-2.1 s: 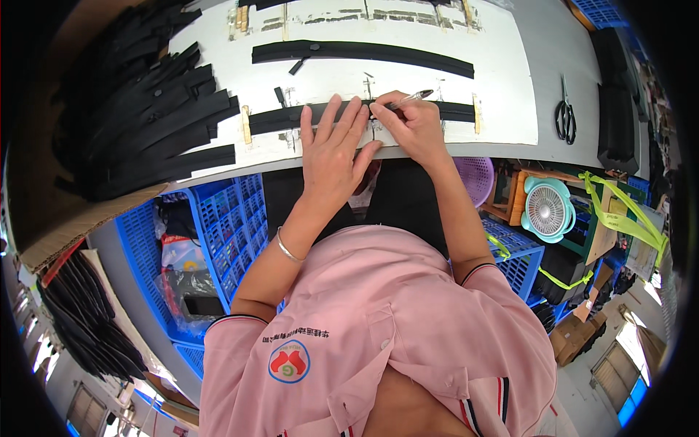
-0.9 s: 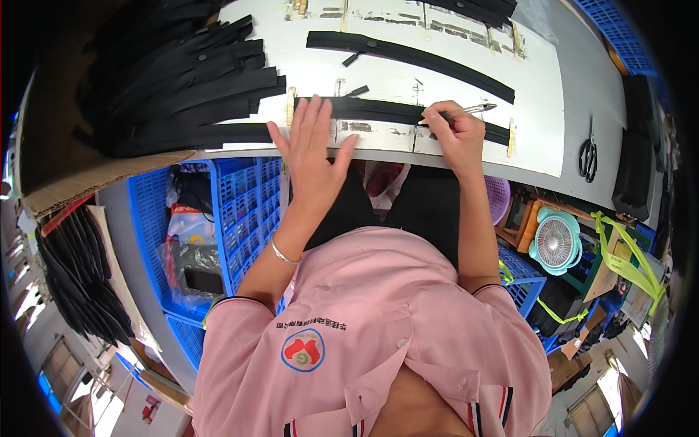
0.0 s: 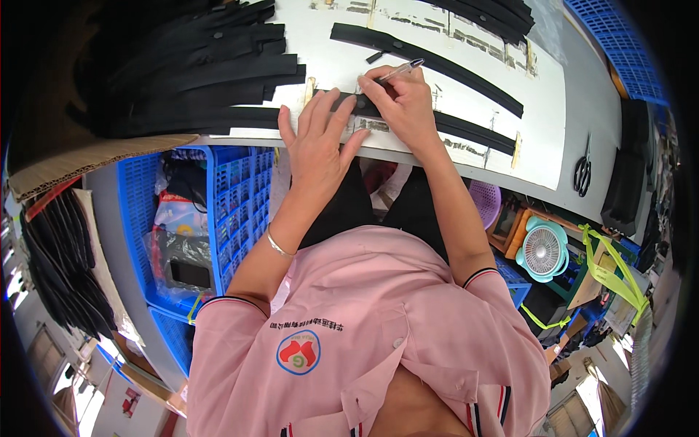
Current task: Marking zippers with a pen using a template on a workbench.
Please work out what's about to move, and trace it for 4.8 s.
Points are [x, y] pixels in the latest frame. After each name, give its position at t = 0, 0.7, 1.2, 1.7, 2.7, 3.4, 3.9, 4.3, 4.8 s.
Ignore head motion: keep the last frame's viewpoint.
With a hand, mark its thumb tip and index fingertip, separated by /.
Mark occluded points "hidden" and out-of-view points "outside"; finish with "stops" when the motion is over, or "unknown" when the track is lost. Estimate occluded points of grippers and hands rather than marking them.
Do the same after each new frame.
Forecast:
clear marking pen: [393, 74] [403, 84] [381, 97] [439, 155] [484, 180] [462, 180] [485, 185] [520, 170] [509, 142]
black zipper: [419, 116] [419, 115] [420, 116] [416, 115] [443, 64] stops
black zipper: [191, 117] [191, 117] [191, 117] [191, 117] [181, 121] [404, 119] [435, 122] [442, 122] [429, 120]
left hand: [363, 134]/[350, 101] [361, 133]/[349, 102] [359, 135]/[350, 105] [313, 138]/[310, 106] [287, 122]/[287, 118] [431, 150]/[448, 124] unknown
right hand: [361, 85]/[366, 88] [362, 93]/[365, 94] [354, 108]/[358, 106] [406, 127]/[408, 114] [477, 153]/[487, 137] [458, 160]/[475, 147] [478, 167]/[498, 154] [503, 143]/[509, 133] [493, 130]/[488, 136]

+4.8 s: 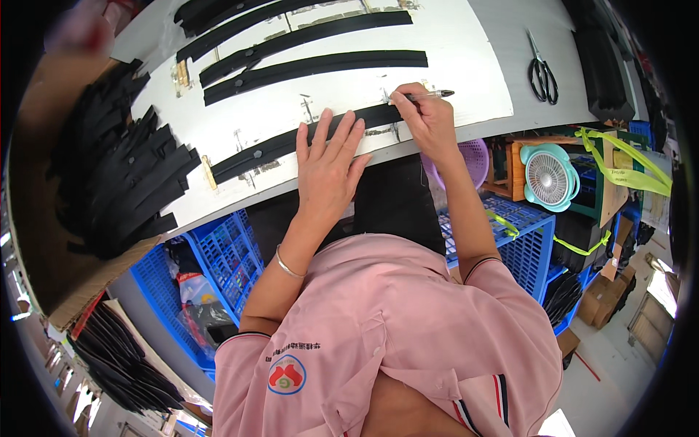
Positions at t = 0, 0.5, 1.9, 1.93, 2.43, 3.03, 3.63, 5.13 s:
clear marking pen: [422, 96] [421, 99] [355, 100] [355, 100] [354, 103] [363, 91] [368, 88] [371, 90]
left hand: [366, 157]/[360, 124] [366, 156]/[361, 124] [329, 164]/[313, 134] [329, 164]/[313, 134] [329, 162]/[313, 132] [379, 231]/[372, 181] [266, 214]/[265, 186] [268, 178]/[256, 164]
right hand: [394, 96]/[397, 103] [394, 104]/[396, 108] [322, 111]/[326, 112] [322, 112]/[326, 112] [325, 122]/[328, 120] [332, 110]/[330, 113] [335, 103]/[334, 105] [337, 105]/[337, 105]

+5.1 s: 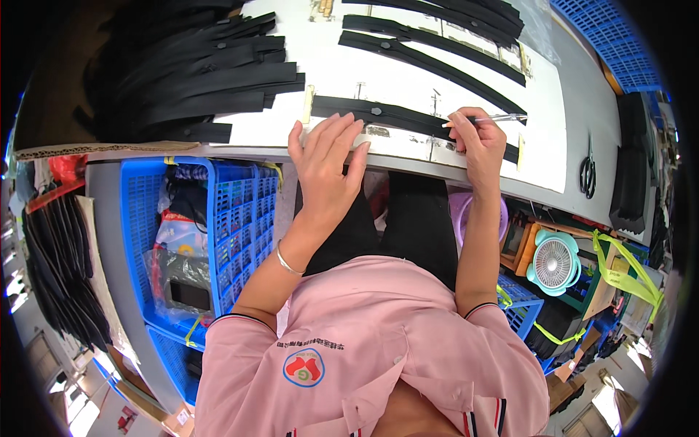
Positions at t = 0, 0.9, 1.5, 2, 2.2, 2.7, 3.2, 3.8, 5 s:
clear marking pen: [486, 119] [411, 86] [393, 90] [392, 98] [392, 99] [427, 168] [476, 103] [490, 161] [534, 174]
black zipper: [419, 122] [423, 121] [420, 121] [421, 123] [420, 124] [419, 123] [455, 65] [456, 75] [456, 75]
black zipper: hidden hidden hidden hidden hidden hidden hidden [277, 64] [427, 125]
left hand: [359, 145]/[360, 124] [363, 146]/[353, 115] [362, 145]/[352, 115] [355, 142]/[350, 115] [355, 142]/[350, 116] [351, 143]/[343, 112] [252, 84]/[251, 65] [345, 72]/[347, 66] [455, 168]/[465, 136]
right hand: [453, 116]/[449, 116] [372, 88]/[374, 89] [360, 96]/[363, 96] [357, 113]/[362, 111] [356, 113]/[361, 113] [387, 141]/[386, 125] [464, 90]/[462, 70] [486, 139]/[491, 120] [512, 144]/[512, 137]

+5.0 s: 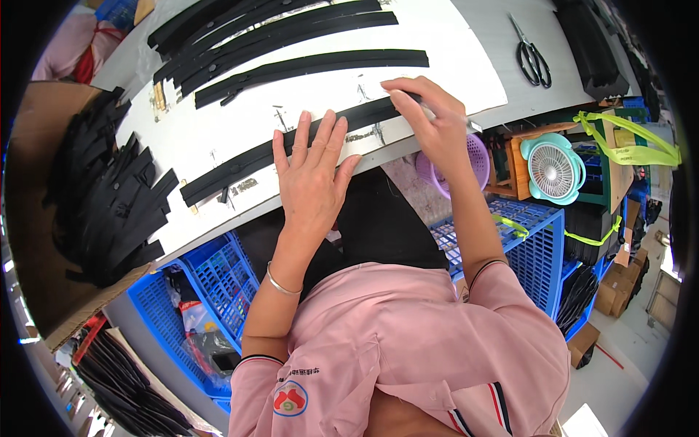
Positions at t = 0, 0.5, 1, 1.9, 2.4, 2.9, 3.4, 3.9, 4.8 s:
clear marking pen: [442, 111] [409, 93] [411, 97] [396, 96] [330, 105] [329, 113] [339, 103] [341, 102] [240, 133]
black zipper: [295, 140] [289, 144] [289, 145] [283, 147] [291, 144] [291, 144] [290, 142] [290, 142] [296, 139]
left hand: [355, 158]/[343, 121] [357, 157]/[344, 124] [357, 157]/[345, 125] [313, 178]/[290, 145] [319, 177]/[294, 145] [318, 177]/[293, 143] [279, 202]/[246, 182] [275, 207]/[236, 183] [262, 197]/[232, 177]
right hand: [394, 96]/[390, 88] [373, 97]/[371, 95] [375, 104]/[374, 111] [343, 100]/[341, 104] [294, 119]/[300, 119] [295, 134]/[304, 137] [304, 122]/[304, 130] [307, 119]/[307, 129] [216, 158]/[226, 157]

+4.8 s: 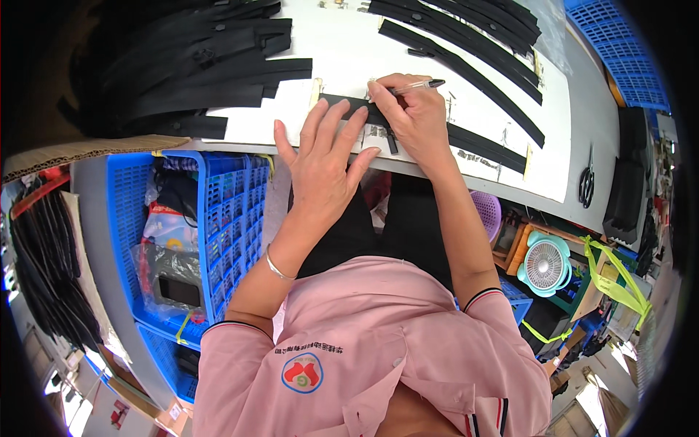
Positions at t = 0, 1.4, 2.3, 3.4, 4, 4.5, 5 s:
clear marking pen: [408, 87] [451, 185] [452, 189] [526, 157] [519, 154] [519, 158] [535, 160]
black zipper: [428, 126] [427, 128] [457, 74] stops
black zipper: hidden hidden [343, 96] [437, 127] stops
left hand: [374, 152]/[361, 115] [318, 117]/[313, 87] [425, 120]/[428, 114] [453, 171]/[468, 144] unknown
right hand: [370, 88]/[371, 94] [434, 150]/[439, 131] [442, 160]/[462, 135] [505, 139]/[500, 140] [500, 140]/[495, 139] [496, 147]/[491, 152] [511, 144]/[499, 148]

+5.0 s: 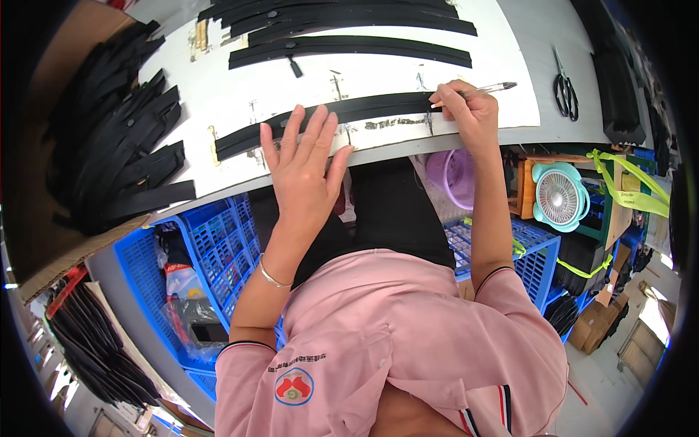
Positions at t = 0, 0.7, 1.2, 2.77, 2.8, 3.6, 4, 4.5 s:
clear marking pen: [476, 92] [388, 82] [388, 90] [404, 81] [405, 81] [406, 82] [374, 79] [294, 87]
left hand: [347, 149]/[334, 119] [352, 148]/[338, 119] [352, 147]/[340, 116] [245, 134]/[252, 113] [245, 131]/[249, 110] [284, 161]/[255, 130] [283, 163]/[256, 130] [289, 160]/[257, 131]
right hand: [438, 87]/[430, 97] [348, 88]/[352, 92] [348, 103]/[356, 110] [363, 89]/[359, 98] [362, 89]/[359, 99] [366, 89]/[360, 97] [311, 90]/[312, 96] [258, 108]/[268, 110]

